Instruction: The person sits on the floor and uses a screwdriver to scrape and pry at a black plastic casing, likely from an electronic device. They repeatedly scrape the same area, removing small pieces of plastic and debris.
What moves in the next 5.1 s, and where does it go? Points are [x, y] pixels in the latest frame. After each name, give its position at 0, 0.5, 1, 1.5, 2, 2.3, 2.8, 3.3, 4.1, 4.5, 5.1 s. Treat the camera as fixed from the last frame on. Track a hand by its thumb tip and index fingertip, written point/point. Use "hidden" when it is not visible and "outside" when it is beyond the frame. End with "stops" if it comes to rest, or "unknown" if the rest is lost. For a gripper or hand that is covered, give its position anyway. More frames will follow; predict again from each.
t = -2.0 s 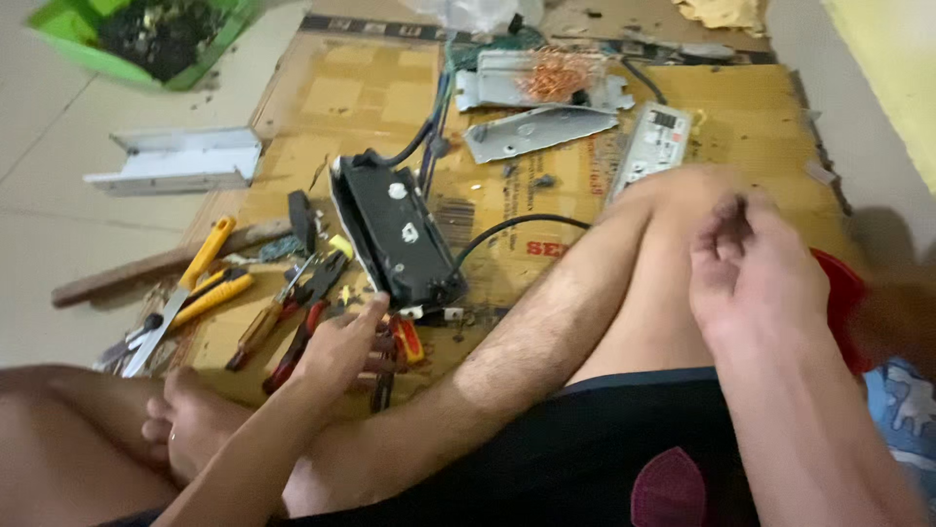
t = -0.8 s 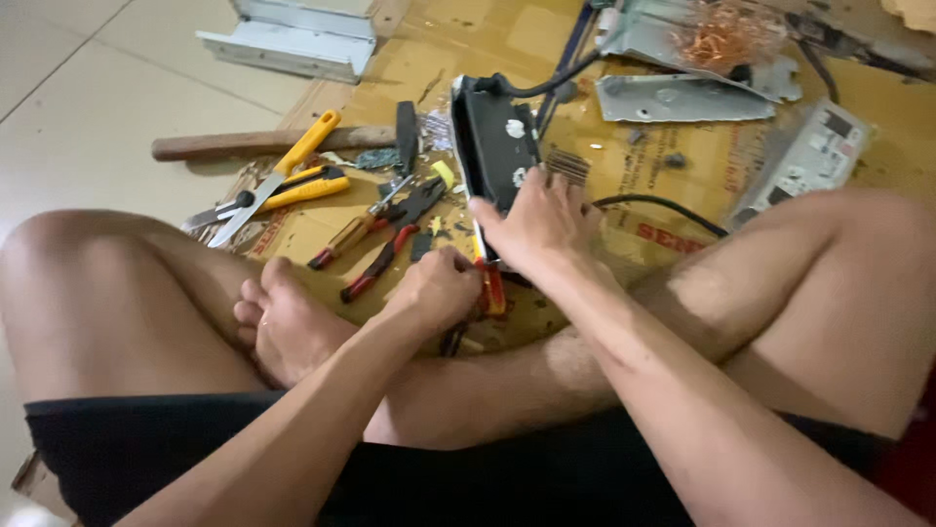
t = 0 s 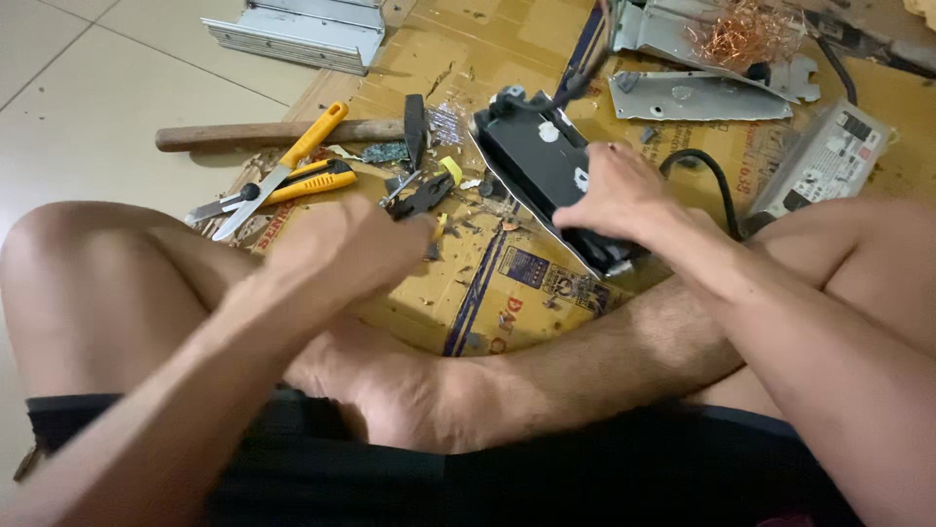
black potted block with cables: [567, 170] [563, 173] [562, 176] [612, 133] [653, 124] [636, 117] stops
gray open device casing: [538, 193] [556, 219] [539, 203] [563, 187] [563, 187] [563, 187] [555, 180] [538, 190] [563, 208] [571, 212] [578, 201]
yellow and red screwdriver: [436, 230] [442, 246] [446, 258] [478, 222] [431, 219] [414, 192] [382, 155] stops
red and black pliers: [415, 203] [415, 203] [415, 203] [415, 203] [415, 203] [415, 203] [415, 203] [421, 195] [403, 207] [396, 195] [420, 200]
left hand: [425, 229]/[381, 235] [499, 192]/[488, 202] [466, 248]/[456, 259] [477, 220]/[457, 246] [447, 224]/[432, 255] [422, 196]/[415, 226] [374, 204]/[368, 162] [451, 211]/[442, 225] [379, 240]/[353, 223] [355, 240]/[350, 240] [388, 226]/[373, 217]
right hand: [542, 218]/[590, 167] [538, 217]/[599, 168] [542, 210]/[596, 178] [600, 128]/[648, 141] [631, 157]/[695, 124] [588, 130]/[608, 145] [566, 197]/[598, 187] [560, 187]/[583, 187] [540, 267]/[565, 154] [529, 275]/[557, 157] [578, 211]/[532, 141]

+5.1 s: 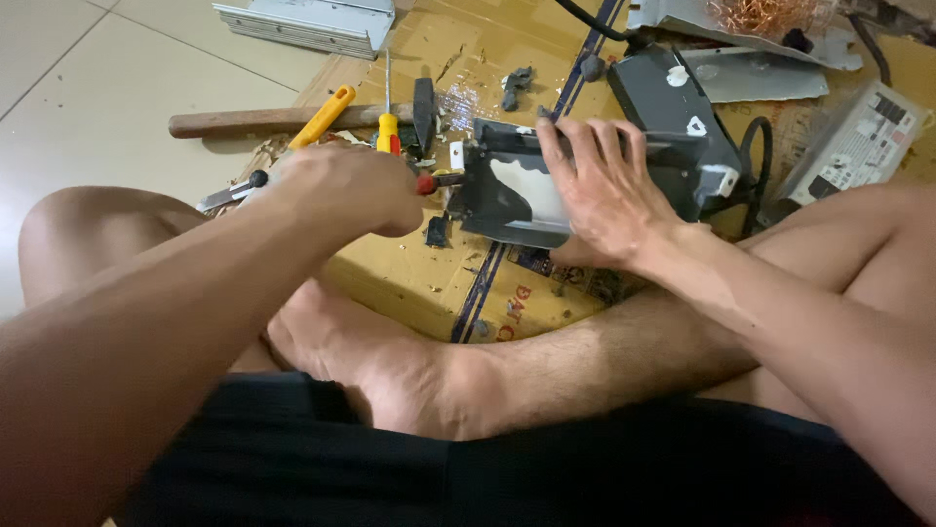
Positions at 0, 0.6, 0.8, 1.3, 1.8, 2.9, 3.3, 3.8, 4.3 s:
gray open device casing: [588, 184] [595, 167] [603, 155] [625, 179] [612, 179] [601, 188] [605, 189] [606, 189] [609, 197]
red and black pliers: [426, 183] [423, 186] [408, 192] [372, 179] [332, 158] [363, 184] [347, 160] [293, 145] [276, 166]
amber-handled screwdriver: [348, 212] [348, 212] [348, 212] [348, 212] [348, 212] [348, 212] [348, 212] [348, 212] [363, 172]
left hand: [395, 212]/[381, 203] [367, 217]/[357, 215] [349, 220]/[349, 225] [347, 198]/[333, 209] [342, 197]/[308, 172] [383, 228]/[330, 194] [364, 205]/[314, 161] [325, 174]/[300, 134] [372, 194]/[331, 203]
right hand: [589, 197]/[543, 125] [573, 244]/[540, 119] [603, 237]/[574, 110] [627, 248]/[597, 170] [524, 242]/[551, 144] [519, 249]/[538, 141] [515, 252]/[537, 151] [511, 250]/[539, 153] [507, 253]/[538, 158]

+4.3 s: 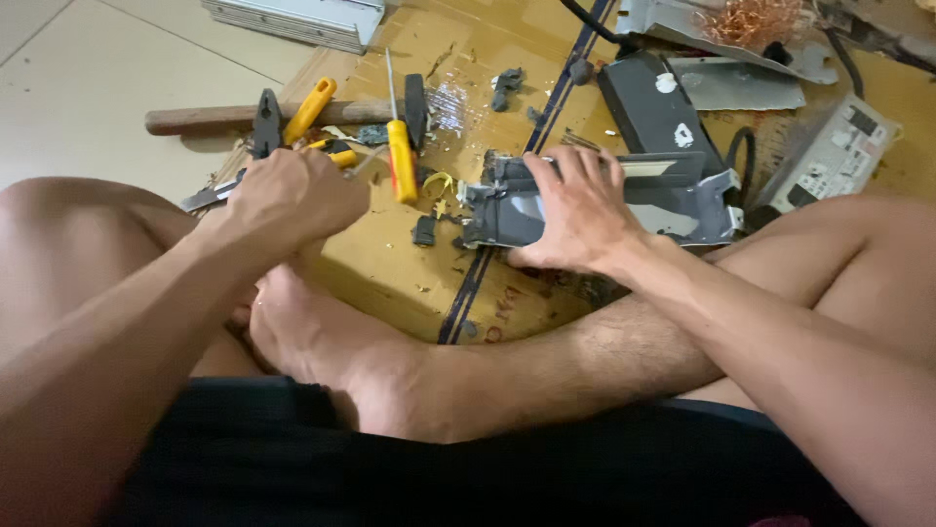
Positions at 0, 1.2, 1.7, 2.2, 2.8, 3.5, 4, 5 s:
gray open device casing: [601, 201] [606, 187] [605, 186] [606, 184] [610, 183] [608, 194] stops
amber-handled screwdriver: [355, 170] [445, 236] [445, 232] [459, 219] hidden hidden hidden hidden
left hand: [359, 192]/[317, 200] [439, 255]/[444, 266] [435, 255]/[453, 242] [447, 244]/[467, 247] [472, 218]/[472, 216] [450, 227]/[454, 231] [457, 230]/[454, 242] [466, 229]/[464, 232]
right hand: [496, 254]/[528, 160] [492, 230]/[534, 139] [491, 229]/[531, 137] [500, 223]/[533, 134] [511, 224]/[538, 137] [503, 241]/[535, 153] [488, 252]/[527, 154] [487, 248]/[533, 150]

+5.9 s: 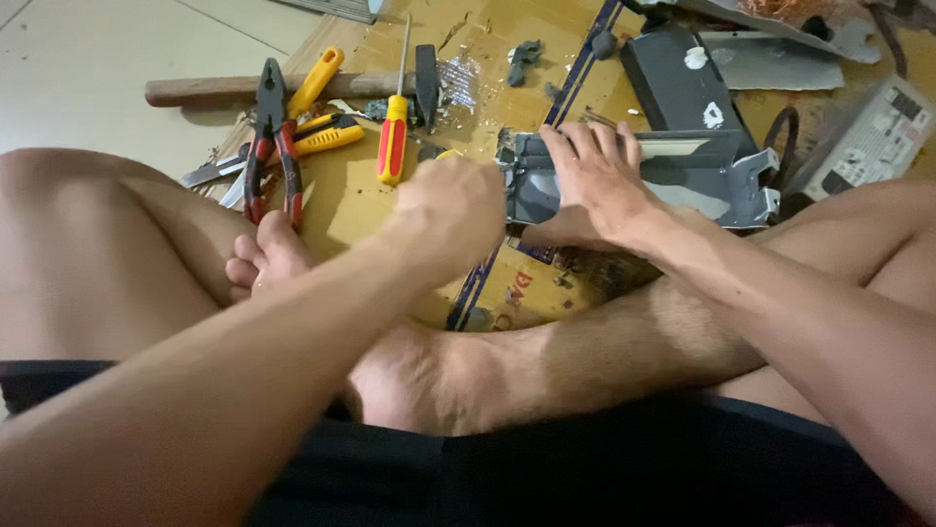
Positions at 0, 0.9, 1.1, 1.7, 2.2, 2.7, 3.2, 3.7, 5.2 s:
left hand: [482, 187]/[481, 203] [459, 206]/[458, 212] [478, 195]/[476, 205] [471, 194]/[466, 206] [457, 174]/[447, 188] [463, 197]/[451, 205] [482, 175]/[478, 185] [475, 177]/[473, 193] [472, 241]/[471, 244]
right hand: [531, 223]/[540, 130] [520, 225]/[556, 134] [566, 205]/[554, 131] [498, 238]/[544, 131] [503, 242]/[542, 132] [495, 235]/[543, 134] [501, 235]/[545, 131] [522, 214]/[544, 139] [509, 231]/[546, 132]

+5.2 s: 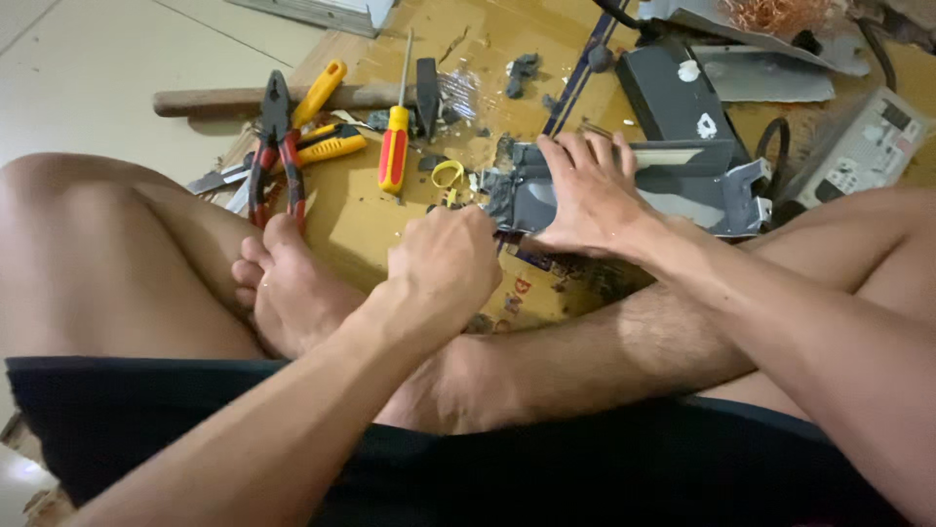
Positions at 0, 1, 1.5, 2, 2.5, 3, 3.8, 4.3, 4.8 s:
amber-handled screwdriver: [491, 231] hidden hidden hidden hidden hidden [466, 241] [468, 228] [468, 226]
left hand: [471, 247]/[471, 250] [473, 270]/[466, 271] [462, 236]/[460, 252] [476, 249]/[475, 251] [471, 213]/[466, 220] [467, 234]/[461, 241] [448, 254]/[459, 272] [451, 250]/[473, 254] [458, 251]/[476, 253]

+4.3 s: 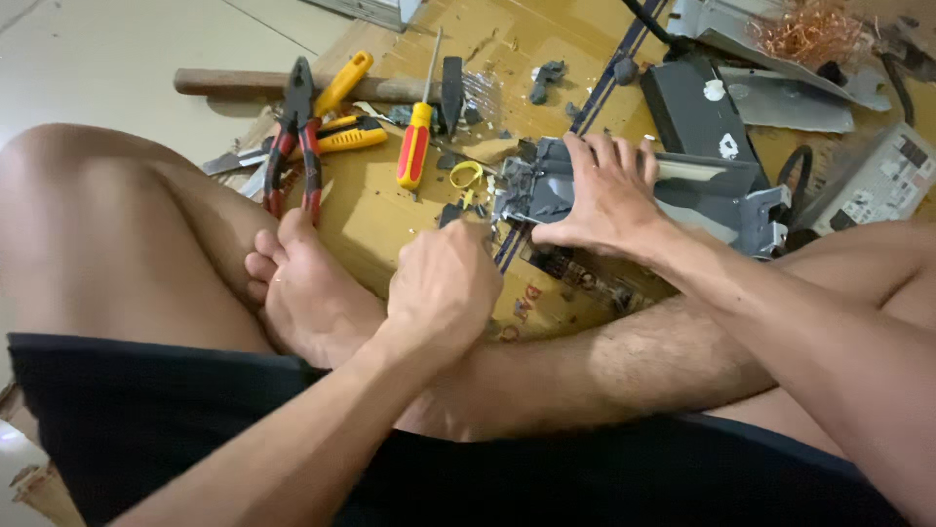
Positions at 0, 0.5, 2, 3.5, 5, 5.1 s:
amber-handled screwdriver: [488, 231] [488, 230] [487, 226] [491, 230] [504, 220] [509, 219]
left hand: [470, 252]/[490, 258] [477, 254]/[493, 257] [472, 252]/[488, 245] [480, 249]/[492, 262] [488, 224]/[505, 235] [495, 227]/[507, 233]

